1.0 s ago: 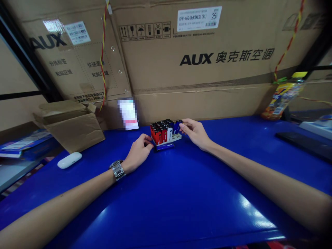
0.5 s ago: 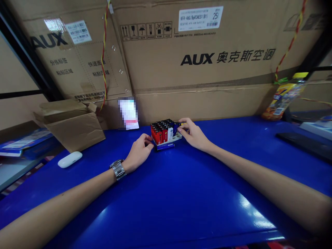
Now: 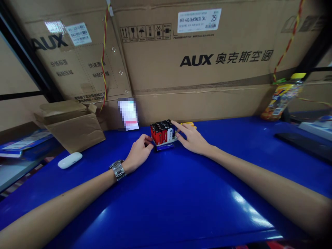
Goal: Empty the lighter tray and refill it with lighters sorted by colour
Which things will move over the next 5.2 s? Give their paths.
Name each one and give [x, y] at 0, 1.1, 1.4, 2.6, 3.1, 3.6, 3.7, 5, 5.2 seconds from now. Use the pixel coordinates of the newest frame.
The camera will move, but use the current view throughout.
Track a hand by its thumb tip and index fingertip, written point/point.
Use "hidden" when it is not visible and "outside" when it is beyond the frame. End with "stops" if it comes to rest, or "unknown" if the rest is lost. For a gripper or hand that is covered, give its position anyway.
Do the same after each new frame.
blue lighter: [164, 147] [174, 139] [183, 141] [186, 133] [190, 132] [189, 133] [189, 133] [177, 131] [176, 131]
right hand: [178, 133]/[172, 122] [176, 145]/[173, 144] [175, 132]/[180, 141] [183, 122]/[182, 130] [189, 123]/[190, 136] [189, 125]/[188, 135] [189, 125]/[188, 134] [180, 128]/[177, 126] [179, 129]/[176, 127]

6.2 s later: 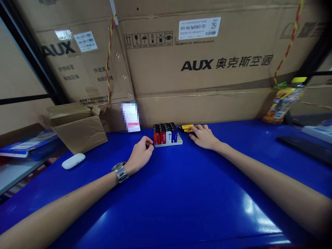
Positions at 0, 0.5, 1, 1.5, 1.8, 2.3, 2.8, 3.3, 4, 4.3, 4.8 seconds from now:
yellow lighter: [189, 130] [189, 130] [191, 128] [194, 133] [193, 133] [190, 131] [179, 126] stops
yellow lighter: hidden hidden hidden [185, 129] [185, 129] [185, 129] [185, 129] [185, 129] [189, 134] [194, 126] [190, 130]
right hand: [190, 134]/[189, 131] [187, 133]/[188, 131] [185, 126]/[187, 130] [193, 125]/[193, 134] [194, 125]/[193, 134] [186, 123]/[188, 127] [179, 122]/[179, 125] [186, 126]/[182, 127] [187, 134]/[187, 136] [195, 118]/[193, 125] [189, 122]/[188, 128]

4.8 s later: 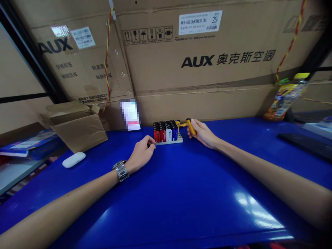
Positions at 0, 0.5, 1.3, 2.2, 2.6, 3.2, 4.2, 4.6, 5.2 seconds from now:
yellow lighter: [191, 127] [196, 126] [197, 128] [183, 124] [180, 127] stops
yellow lighter: [184, 124] [184, 124] [184, 124] hidden hidden [185, 124] [190, 123] [193, 129] [193, 130]
right hand: [190, 119]/[189, 126] [192, 117]/[191, 126] [197, 119]/[196, 129] [187, 122]/[184, 124] [184, 126]/[181, 120] [190, 128]/[182, 122] [184, 126]/[187, 126] [191, 119]/[193, 131] [192, 122]/[192, 131]

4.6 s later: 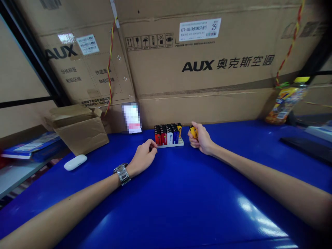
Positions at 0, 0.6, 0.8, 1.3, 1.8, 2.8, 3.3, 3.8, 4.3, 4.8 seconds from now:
yellow lighter: [193, 132] [193, 134] [193, 134] [186, 133] [181, 133] stops
yellow lighter: hidden hidden hidden hidden hidden hidden [187, 134] [190, 130] [192, 124] [198, 123]
right hand: [192, 122]/[193, 135] [193, 125]/[193, 134] [192, 126]/[192, 134] [185, 126]/[186, 130] [183, 130]/[180, 127] [178, 131]/[173, 129] [185, 136]/[181, 138] [189, 133]/[186, 129] [189, 125]/[193, 125] [199, 116]/[192, 120]

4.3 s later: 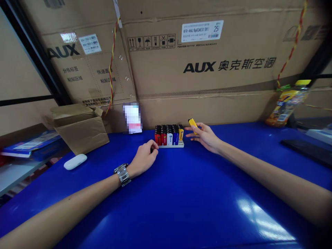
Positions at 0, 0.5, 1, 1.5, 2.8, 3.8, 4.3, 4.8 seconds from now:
white lighter tray: [169, 139] [169, 139] [169, 139] [169, 139] [169, 139] [162, 143] stops
yellow lighter: [193, 124] [199, 124] [196, 132] [198, 134] [182, 138] [176, 140] stops
left hand: [155, 150]/[158, 150] [155, 149]/[159, 150] [155, 149]/[158, 150] [155, 149]/[159, 150] [156, 150]/[159, 150] [157, 149]/[145, 131] [155, 149]/[147, 132] [155, 149]/[148, 132]
right hand: [190, 126]/[194, 126] [200, 117]/[194, 121] [193, 121]/[194, 131] [197, 124]/[197, 135] [183, 134]/[183, 130] [177, 141]/[173, 129] unknown

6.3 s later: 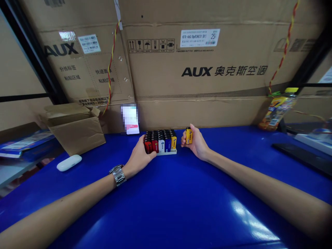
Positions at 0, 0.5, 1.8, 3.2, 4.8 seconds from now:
white lighter tray: [161, 145] [161, 145] [161, 145] [163, 148] [179, 132]
yellow lighter: [189, 136] [186, 139] [179, 145] [176, 145] hidden
left hand: [155, 152]/[149, 134] [155, 152]/[149, 134] [156, 152]/[151, 135] [181, 144]/[179, 130] [171, 129]/[175, 136]
right hand: [190, 123]/[186, 136] [187, 130]/[186, 141] [178, 139]/[179, 143] [184, 136]/[184, 130] [176, 137]/[174, 127]

